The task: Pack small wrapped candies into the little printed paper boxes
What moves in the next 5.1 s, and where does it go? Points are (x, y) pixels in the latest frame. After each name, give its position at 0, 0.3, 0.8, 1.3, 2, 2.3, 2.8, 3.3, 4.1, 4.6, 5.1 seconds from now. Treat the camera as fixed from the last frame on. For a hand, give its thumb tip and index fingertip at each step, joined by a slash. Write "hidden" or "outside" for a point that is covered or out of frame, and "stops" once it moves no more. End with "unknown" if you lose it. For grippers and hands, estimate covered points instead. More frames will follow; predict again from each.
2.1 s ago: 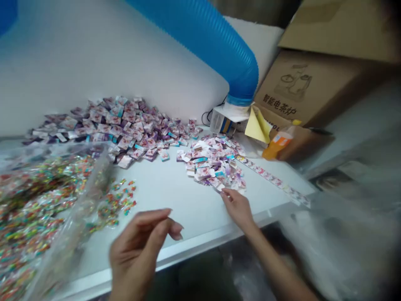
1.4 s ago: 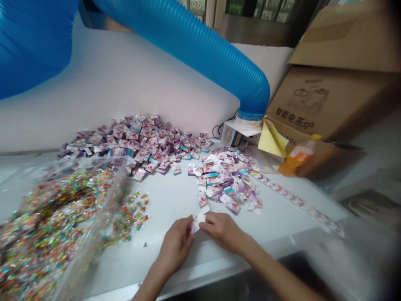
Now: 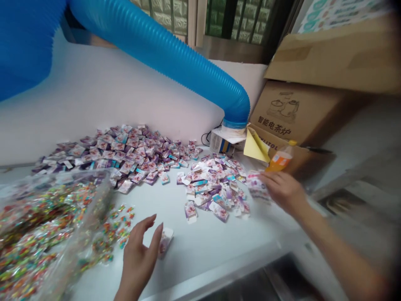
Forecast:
small purple printed paper box: (165, 242) (165, 242) (165, 242) (165, 242) (165, 242) (165, 242) (165, 242) (164, 243) (165, 257) (121, 294) (149, 264)
nail sticker strip: (258, 186) (202, 271) (177, 280) (160, 300) (171, 286) (171, 281) (170, 279) (182, 253) (168, 252) hidden hidden
small wrapped colorful candy: hidden hidden hidden hidden hidden hidden hidden hidden hidden (123, 248) (146, 253)
left hand: (162, 226)/(157, 218) (183, 231)/(181, 216) (170, 271)/(167, 233) (168, 261)/(169, 274) (173, 279)/(177, 273) (168, 269)/(172, 262) (163, 279)/(169, 283) (168, 249)/(160, 238) (159, 273)/(166, 251) (121, 296)/(118, 281) (146, 272)/(145, 256)
right hand: (265, 183)/(257, 178) (210, 256)/(192, 254) (178, 262)/(175, 256) (174, 266)/(169, 273) (172, 274)/(174, 280) (171, 265)/(170, 270) (172, 262)/(169, 271) (184, 249)/(188, 256) (170, 250)/(171, 243) (126, 256)/(124, 252) (151, 243)/(152, 248)

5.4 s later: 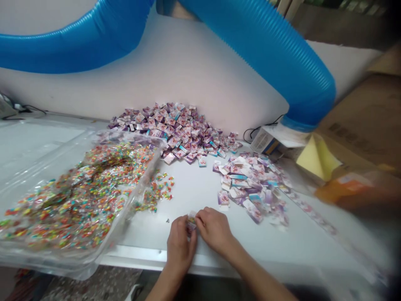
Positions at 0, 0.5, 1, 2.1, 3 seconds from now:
left hand: (191, 228)/(188, 217) (191, 229)/(188, 219) (192, 231)/(189, 222) (186, 229)/(185, 225) (182, 230)/(187, 226)
right hand: (198, 218)/(197, 223) (197, 221)/(193, 219) (195, 217)/(196, 214) (191, 228)/(183, 225) (197, 235)/(186, 224)

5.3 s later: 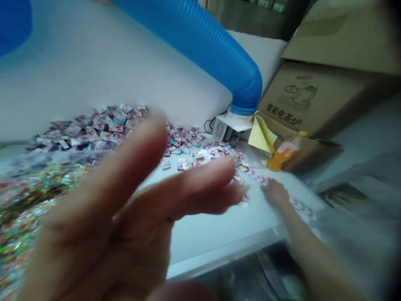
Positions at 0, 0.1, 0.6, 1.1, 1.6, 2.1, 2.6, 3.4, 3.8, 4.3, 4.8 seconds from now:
nail sticker strip: (294, 201) (294, 201) (281, 180) (186, 229) (159, 236) (167, 282) (156, 277) (153, 283) (156, 284) (160, 270) (165, 257)
left hand: (163, 240)/(153, 176) (172, 217)/(162, 183) (186, 227)/(188, 217) (176, 225)/(184, 215) (163, 231)/(165, 223) (167, 237)/(169, 239) (162, 237)/(169, 240) (173, 246)/(175, 250) (172, 247)/(171, 244) (171, 255)/(172, 249) (168, 244)/(170, 238)
right hand: (264, 185)/(267, 181) (266, 186)/(269, 185) (275, 182)/(275, 183) (200, 234)/(193, 214) (179, 233)/(179, 212) (172, 236)/(172, 225) (171, 245)/(170, 234) (175, 239)/(176, 246) (174, 236)/(170, 238) (173, 245)/(170, 240) (175, 246)/(175, 243)

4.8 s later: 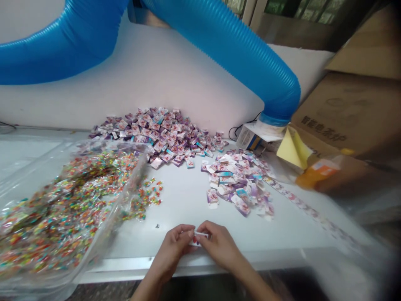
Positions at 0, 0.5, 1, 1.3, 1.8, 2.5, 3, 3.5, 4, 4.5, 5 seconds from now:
small purple printed paper box: (212, 196) (212, 196) (211, 200) (203, 203) (189, 218) (161, 224) (179, 225) (181, 227) (177, 230) (177, 232) (174, 228)
nail sticker strip: (197, 237) (220, 225) (227, 225) (219, 203) (195, 213) hidden hidden hidden hidden hidden hidden
small wrapped colorful candy: hidden hidden hidden hidden hidden (163, 197) (180, 218) hidden hidden hidden hidden
left hand: (194, 231)/(194, 227) (202, 208)/(211, 203) (206, 200)/(209, 201) (200, 210)/(203, 201) (188, 229)/(193, 218) (162, 234)/(162, 222) (179, 228)/(179, 216) (182, 230)/(180, 218) (176, 234)/(178, 228) (175, 233)/(174, 231) (175, 227)/(176, 224)
right hand: (199, 236)/(198, 233) (226, 224)/(225, 228) (233, 223)/(232, 228) (226, 204)/(223, 205) (196, 215)/(194, 212) (170, 192)/(167, 194) (186, 216)/(185, 220) (188, 222)/(188, 226) (183, 228)/(180, 231) (181, 232)/(178, 232) (180, 226)/(173, 234)

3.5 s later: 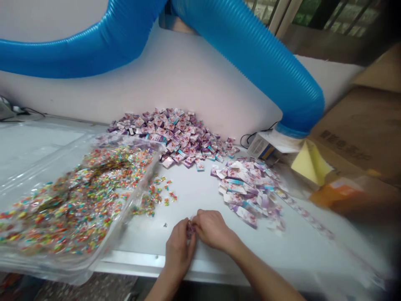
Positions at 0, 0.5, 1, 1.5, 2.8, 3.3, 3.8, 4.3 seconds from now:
nail sticker strip: (316, 224) (316, 224) (316, 224) (316, 224) (316, 224) (316, 224) (316, 224) (325, 228)
left hand: (190, 232)/(189, 220) (185, 236)/(187, 229) (184, 234)/(183, 231) (185, 228)/(186, 225) (181, 235)/(185, 228) (180, 236)/(182, 223) (178, 233)/(178, 223) (178, 234)/(178, 224)
right hand: (197, 225)/(196, 229) (192, 230)/(188, 232) (190, 234)/(186, 233) (190, 227)/(183, 234) (197, 238)/(187, 231) (192, 236)/(185, 229) (278, 179)/(279, 176) (301, 214)/(302, 213)

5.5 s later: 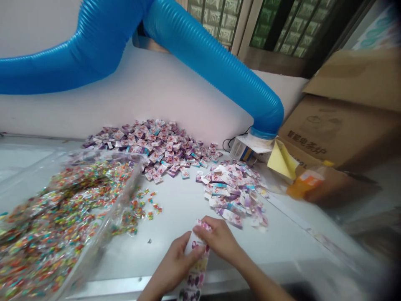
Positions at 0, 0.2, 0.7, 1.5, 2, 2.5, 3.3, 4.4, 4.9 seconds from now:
nail sticker strip: (197, 263) (192, 264) (186, 277) (190, 265) (194, 249) (199, 248) (246, 217) (194, 241) (173, 233)
small purple printed paper box: hidden hidden hidden hidden hidden hidden (220, 224) (187, 248) (174, 245)
left hand: (201, 241)/(207, 244) (201, 244)/(203, 246) (194, 240)/(191, 251) (197, 259)/(194, 258) (193, 245)/(197, 249) (199, 245)/(199, 250) (222, 228)/(213, 218) (191, 248)/(190, 244) (176, 249)/(175, 236)
right hand: (195, 229)/(199, 233) (198, 235)/(197, 230) (198, 243)/(199, 248) (197, 251)/(194, 245) (195, 251)/(195, 247) (202, 248)/(200, 248) (243, 222)/(240, 227) (200, 235)/(200, 242) (189, 228)/(191, 235)

